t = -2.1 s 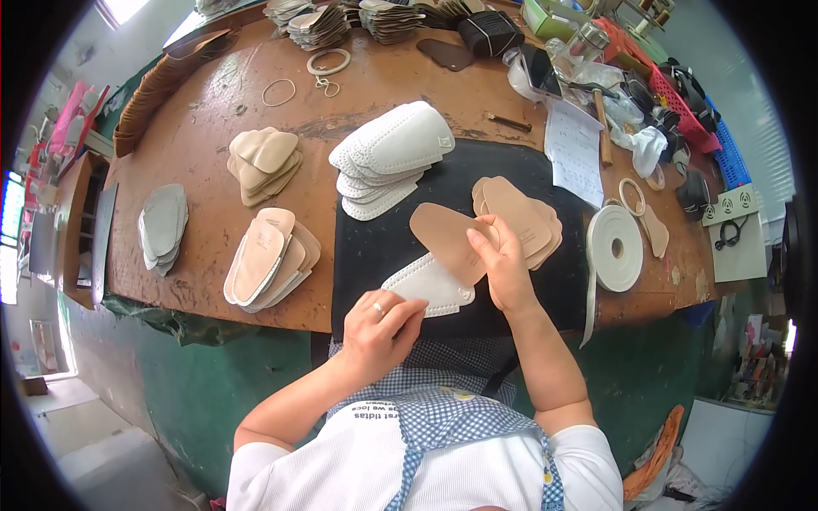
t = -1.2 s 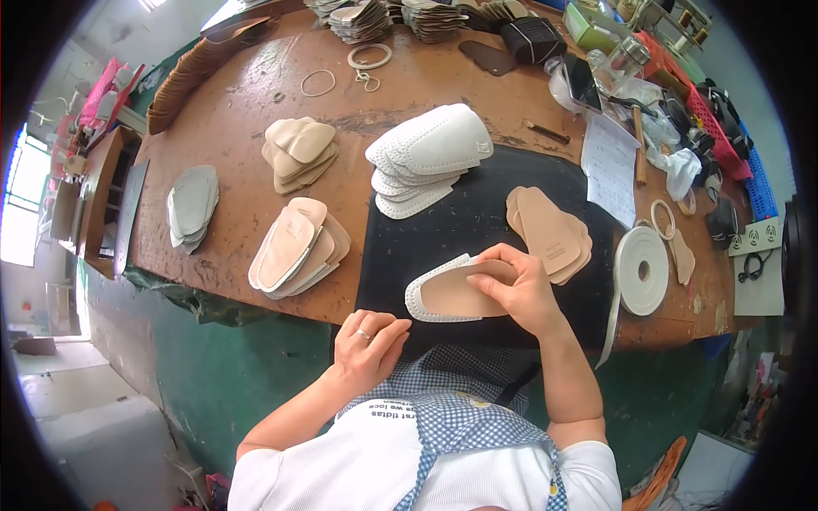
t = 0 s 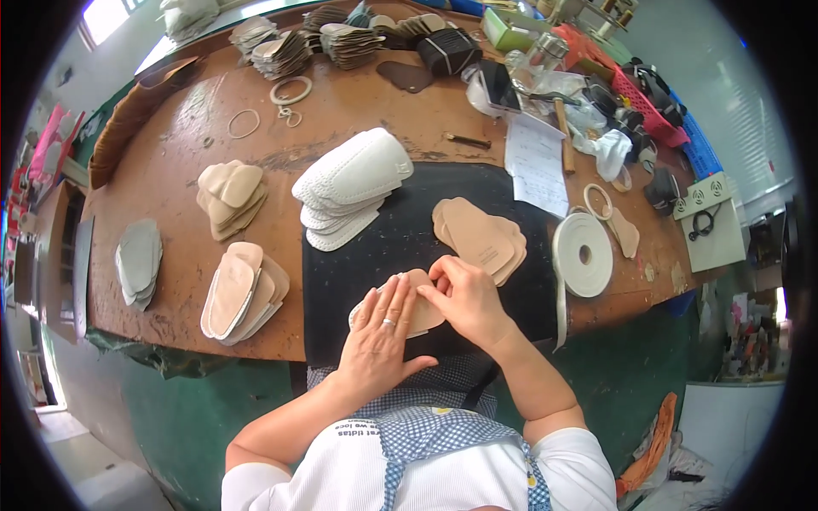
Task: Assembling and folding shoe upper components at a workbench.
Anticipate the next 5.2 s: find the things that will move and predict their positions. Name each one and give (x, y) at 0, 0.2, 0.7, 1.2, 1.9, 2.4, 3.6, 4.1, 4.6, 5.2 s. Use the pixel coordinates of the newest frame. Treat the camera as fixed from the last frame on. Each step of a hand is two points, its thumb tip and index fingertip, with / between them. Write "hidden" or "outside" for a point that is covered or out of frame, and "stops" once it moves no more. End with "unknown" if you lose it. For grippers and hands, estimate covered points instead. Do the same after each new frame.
tan leather lining piece: (412, 304) (400, 309) (263, 269) (242, 295) (242, 295) (242, 295) (242, 295) (242, 295) (242, 295) hidden
white perforated shoe upper piece: (360, 310) (410, 282) (221, 299) (219, 298) (219, 298) (219, 298) (219, 298) (219, 298) (219, 298) hidden
tan leather lining piece: (479, 238) (479, 238) (481, 238) (476, 235) (416, 299) (399, 306) (399, 305) (392, 311) (407, 303) (400, 330)
white perforated shoe upper piece: (359, 165) (359, 165) (359, 165) (365, 159) (370, 309) (373, 292) (386, 279) (389, 327) (395, 277) (211, 303)
tan leather lining piece: hidden hidden hidden hidden hidden hidden hidden hidden (387, 316) (229, 285)
left hand: (436, 362)/(411, 288) (408, 327)/(386, 271) (280, 250)/(267, 217) (364, 194)/(357, 176) (369, 350)/(371, 330) (361, 351)/(366, 330) (382, 302)/(369, 278) (385, 280)/(385, 268) (379, 287)/(377, 274) (358, 178)/(353, 149)
right hand: (422, 285)/(434, 276) (420, 295)/(427, 290) (491, 253)/(511, 243) (484, 247)/(505, 237) (424, 288)/(427, 275) (405, 296)/(408, 280) (409, 303)/(406, 277) (405, 311)/(401, 290) (416, 307)/(417, 303) (419, 319)/(420, 310)

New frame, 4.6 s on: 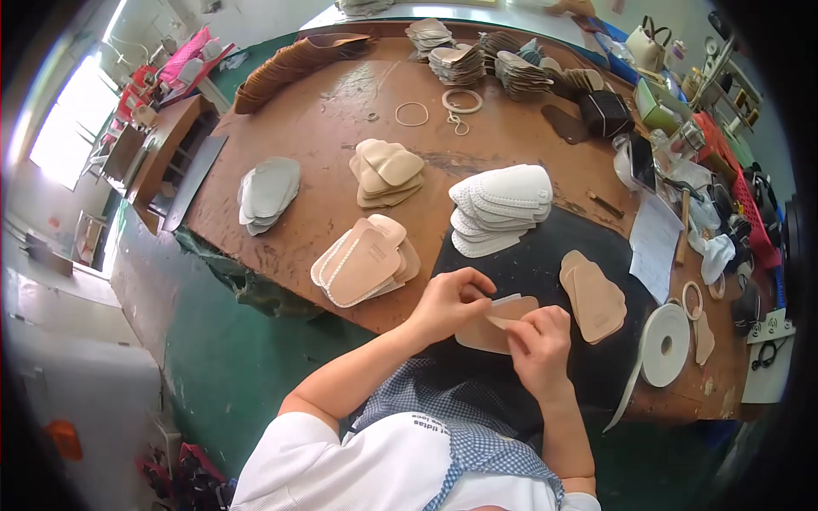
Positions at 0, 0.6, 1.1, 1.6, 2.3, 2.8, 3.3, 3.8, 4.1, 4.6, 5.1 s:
tan leather lining piece: (509, 326) (501, 343) (588, 323) (498, 330) (514, 330) (407, 273) (370, 261) stops
white perforated shoe upper piece: (504, 300) (327, 259) (327, 259) (327, 259) (327, 259) hidden hidden hidden hidden hidden hidden
tan leather lining piece: (483, 332) (354, 250) (354, 250) (354, 250) (354, 250) hidden hidden hidden hidden hidden hidden
white perforated shoe upper piece: (504, 190) (512, 185) (524, 247) (479, 306) (503, 303) (346, 247) stops
tan leather lining piece: (597, 300) (597, 300) (597, 300) (597, 300) (597, 300) (597, 300) (588, 296) (583, 298) (564, 298) (490, 319) (495, 320)
white perforated shoe upper piece: hidden hidden (501, 190) (501, 190) (501, 190) (501, 190) (504, 191) (507, 290) (489, 319) (468, 297) (477, 295)
left hand: (486, 304)/(488, 292) (499, 202)/(503, 174) (492, 258)/(499, 245) (448, 365)/(462, 342) (488, 367)/(507, 322) (380, 256)/(381, 236) (489, 217)/(494, 192) (474, 302)/(490, 290) (454, 342)/(466, 323) (438, 346)/(451, 329) (449, 342)/(456, 329)
right hand: (510, 334)/(514, 329) (515, 342)/(520, 334) (602, 323)/(610, 317) (505, 323)/(515, 315) (528, 324)/(536, 318) (559, 309)/(571, 303) (593, 311)/(609, 301) (594, 309)/(605, 312) (573, 294)/(583, 287) (497, 311)/(504, 302) (512, 317)/(523, 302)

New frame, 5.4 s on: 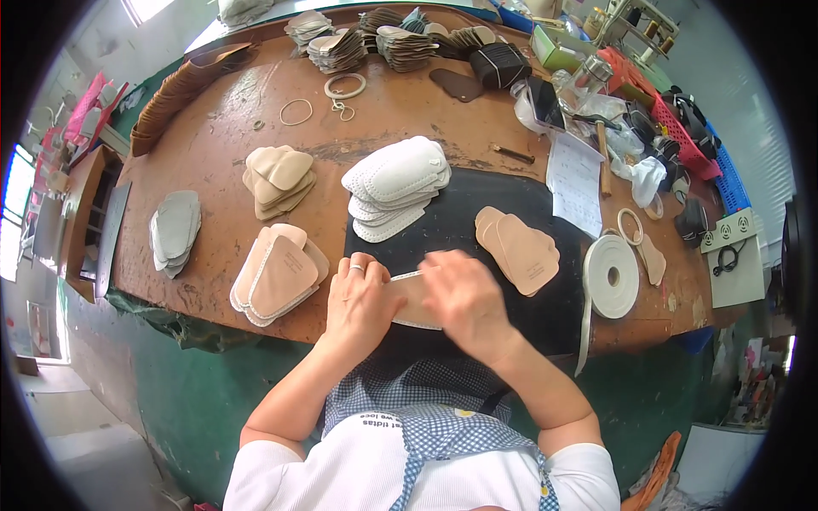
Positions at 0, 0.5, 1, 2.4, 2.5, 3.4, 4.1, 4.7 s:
tan leather lining piece: (414, 301) (409, 306) (401, 313) (410, 299) (401, 300) (415, 294) (424, 356) (471, 299)
white perforated shoe upper piece: (405, 276) (391, 315) (385, 314) (403, 277) (383, 279) (396, 273) (258, 310) (229, 259)
tan leather lining piece: hidden hidden hidden hidden hidden (404, 312) (279, 266) (249, 250)
left hand: (396, 299)/(383, 276) (403, 288)/(400, 266) (392, 290)/(391, 272) (374, 295)/(364, 274) (363, 300)/(353, 279) (400, 283)/(392, 257) (256, 256)/(252, 238) (387, 212)/(370, 160)
right hand: (429, 301)/(430, 265) (415, 315)/(410, 280) (414, 322)/(414, 319) (435, 291)/(449, 275) (439, 286)/(451, 256) (429, 291)/(428, 284) (449, 327)/(460, 323) (485, 292)/(495, 283)

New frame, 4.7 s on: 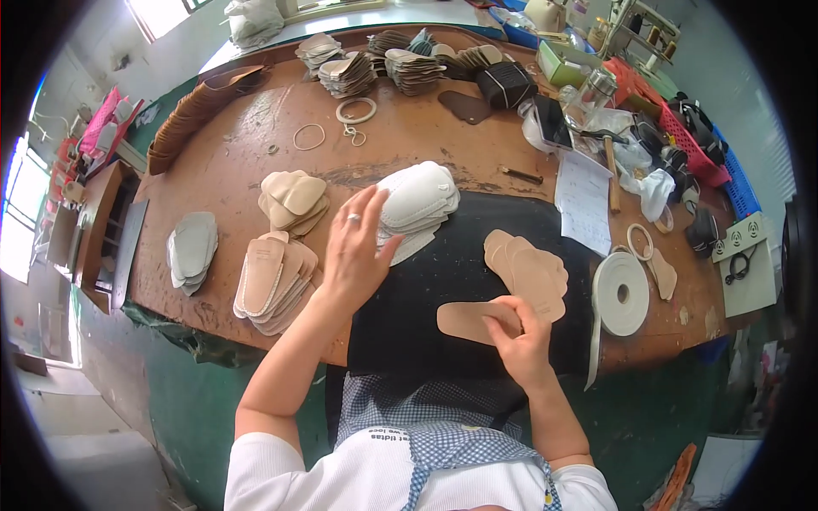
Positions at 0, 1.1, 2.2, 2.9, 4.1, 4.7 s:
tan leather lining piece: (476, 321) (439, 326) (434, 331) (436, 328) (280, 276) (280, 276)
white perforated shoe upper piece: (417, 192) (414, 328) (412, 311) (419, 308) (257, 274) (257, 274)
tan leather lining piece: (537, 278) (537, 278) (537, 278) (537, 278) (528, 283) (482, 310)
white perforated shoe upper piece: hidden (410, 191) (410, 191) (410, 191) (420, 189) (424, 316)
left hand: (394, 238)/(376, 188) (395, 367)/(398, 346) (390, 372)/(400, 351) (388, 370)/(397, 355) (403, 222)/(408, 193) (413, 354)/(422, 335)
right hand: (490, 314)/(499, 304) (452, 317)/(462, 307) (449, 322)/(460, 312) (464, 315)/(474, 301) (534, 294)/(551, 289) (498, 294)/(503, 288)

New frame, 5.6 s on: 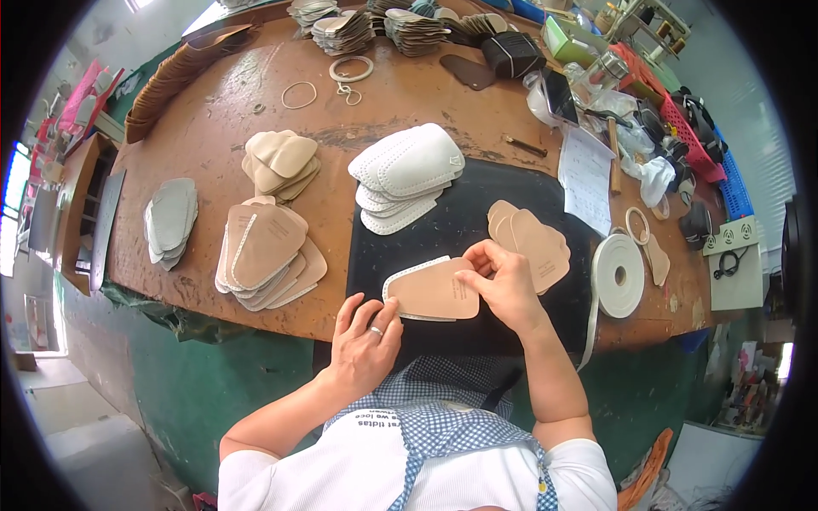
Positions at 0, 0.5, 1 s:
tan leather lining piece: (433, 290) (421, 300) (270, 249)
white perforated shoe upper piece: (409, 271) (421, 271) (246, 247)
left hand: (389, 333)/(399, 313) (398, 287)/(396, 257) (396, 197)/(392, 164)
right hand: (458, 272)/(464, 263) (442, 290)/(450, 280) (540, 262)/(558, 248)

